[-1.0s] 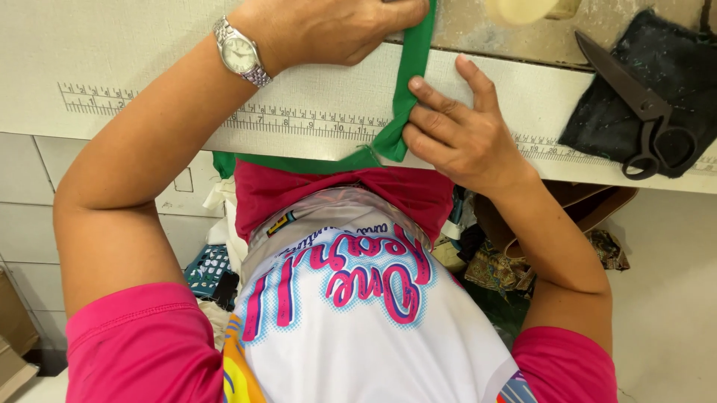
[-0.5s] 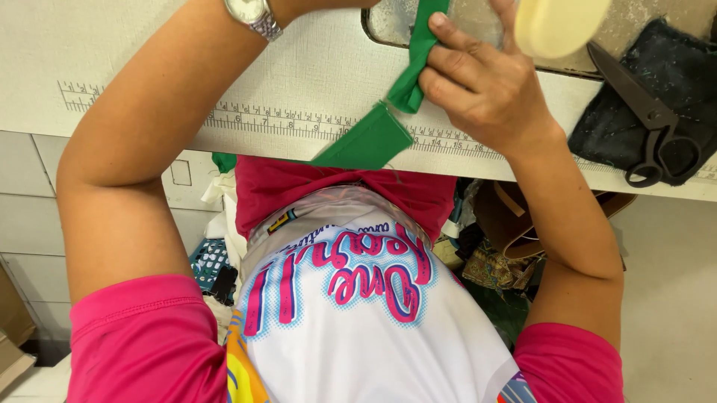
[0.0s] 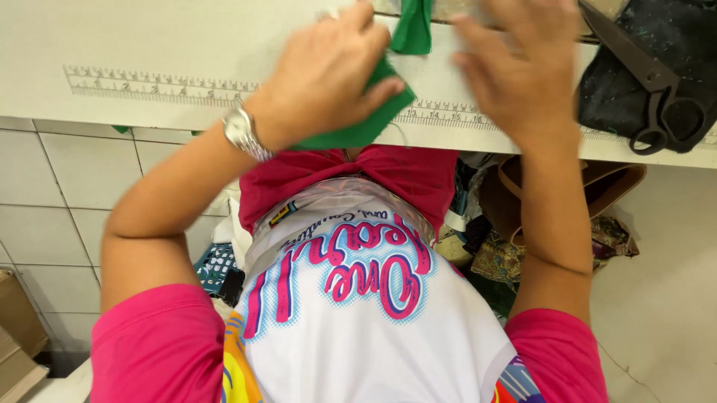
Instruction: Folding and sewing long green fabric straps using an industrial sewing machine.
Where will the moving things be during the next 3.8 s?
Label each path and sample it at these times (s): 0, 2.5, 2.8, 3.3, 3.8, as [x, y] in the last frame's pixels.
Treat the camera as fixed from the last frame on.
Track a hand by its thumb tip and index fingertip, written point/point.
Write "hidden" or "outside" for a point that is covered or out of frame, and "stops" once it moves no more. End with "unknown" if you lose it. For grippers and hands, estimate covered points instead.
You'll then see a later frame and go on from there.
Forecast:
long green fabric strip: [356, 125] [358, 154] stops
left hand: [394, 99]/[369, 68] [408, 45]/[403, 27] [404, 36]/[398, 41] [410, 37]/[408, 29] [423, 31]/[411, 40]
right hand: [467, 36]/[472, 18] [453, 63]/[452, 39] [436, 61]/[424, 36] [446, 67]/[419, 44] [445, 69]/[422, 48]

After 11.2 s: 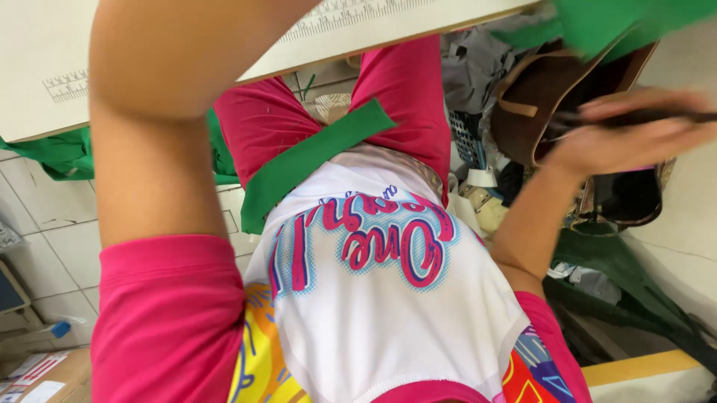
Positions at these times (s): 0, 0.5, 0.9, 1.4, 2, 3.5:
green fabric strap: hidden [204, 88] [394, 46] [144, 112] [236, 40] [330, 87]
black scissors: [639, 116] outside outside stops
right hand: [674, 125]/[712, 93] outside outside [405, 100]/[359, 115] [435, 63]/[411, 41] [349, 54]/[353, 58]

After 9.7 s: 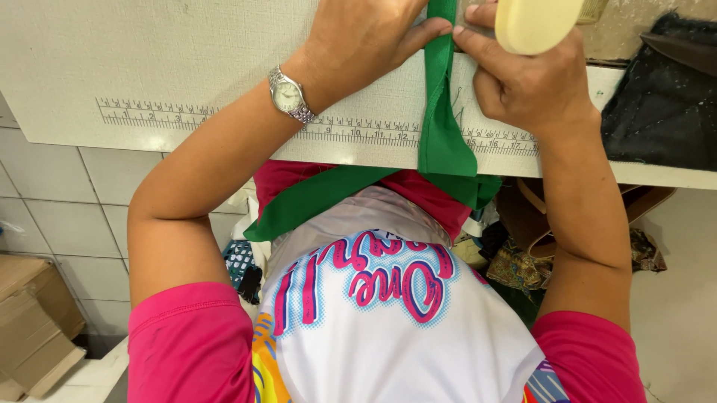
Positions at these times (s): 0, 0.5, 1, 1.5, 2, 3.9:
green fabric strap: [444, 118] [442, 104] [446, 124] [362, 186] [337, 214] [396, 184]
right hand: [496, 50]/[459, 32] [488, 52]/[455, 35] [472, 68]/[483, 43] [413, 232]/[396, 203] [407, 105]/[421, 112] unknown

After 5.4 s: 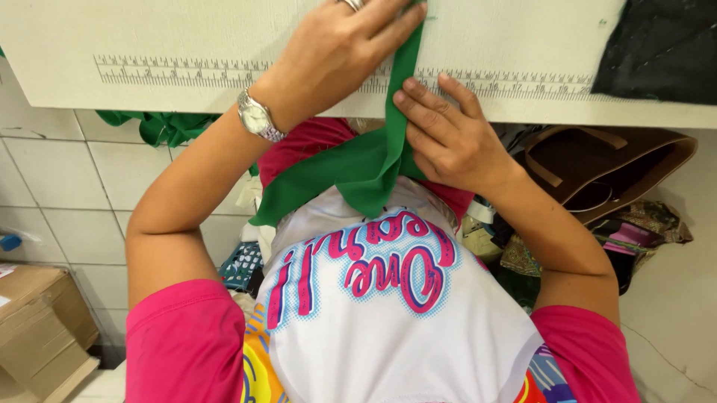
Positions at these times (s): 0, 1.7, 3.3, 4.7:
green fabric strap: [397, 118] [389, 118] [405, 84] [429, 53]
left hand: [394, 28]/[420, 9] [392, 126]/[386, 91] [395, 6]/[409, 12] [433, 23]/outside

